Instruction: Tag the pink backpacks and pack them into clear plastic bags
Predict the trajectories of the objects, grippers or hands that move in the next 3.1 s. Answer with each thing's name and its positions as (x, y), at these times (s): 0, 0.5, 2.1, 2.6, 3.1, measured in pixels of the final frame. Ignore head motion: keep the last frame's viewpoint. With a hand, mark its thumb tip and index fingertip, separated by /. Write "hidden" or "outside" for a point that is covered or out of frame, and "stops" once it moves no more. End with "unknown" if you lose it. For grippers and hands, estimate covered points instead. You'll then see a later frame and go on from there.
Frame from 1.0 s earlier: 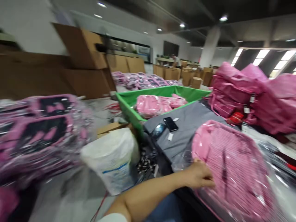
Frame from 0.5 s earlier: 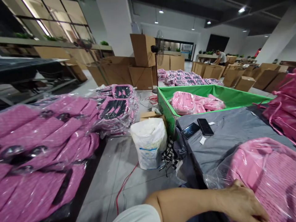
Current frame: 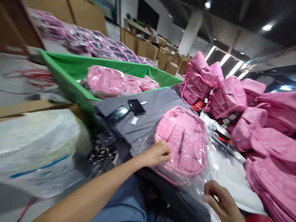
left hand: (171, 156)/(165, 159) (171, 156)/(164, 159) (159, 148)/(158, 150) stops
right hand: (204, 194)/(208, 199) (186, 173)/(188, 176) unknown

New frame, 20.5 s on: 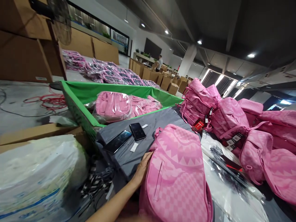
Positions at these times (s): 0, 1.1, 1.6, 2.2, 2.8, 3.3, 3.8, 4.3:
pink patterned backpack: (177, 176) (178, 163) (180, 177) (177, 183) (178, 167) (179, 165) (182, 167) (193, 172)

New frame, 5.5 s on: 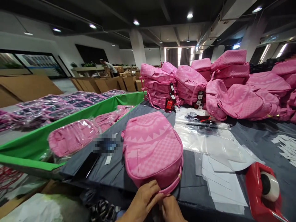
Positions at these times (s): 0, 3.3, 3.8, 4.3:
pink patterned backpack: (153, 151) (151, 147) (148, 147) (148, 147)
black hang tag with white label: hidden (140, 210) (140, 206) (155, 212)
left hand: (163, 194)/(161, 199) (133, 195)/(139, 188) (143, 203)/(141, 191) (149, 195)/(153, 194)

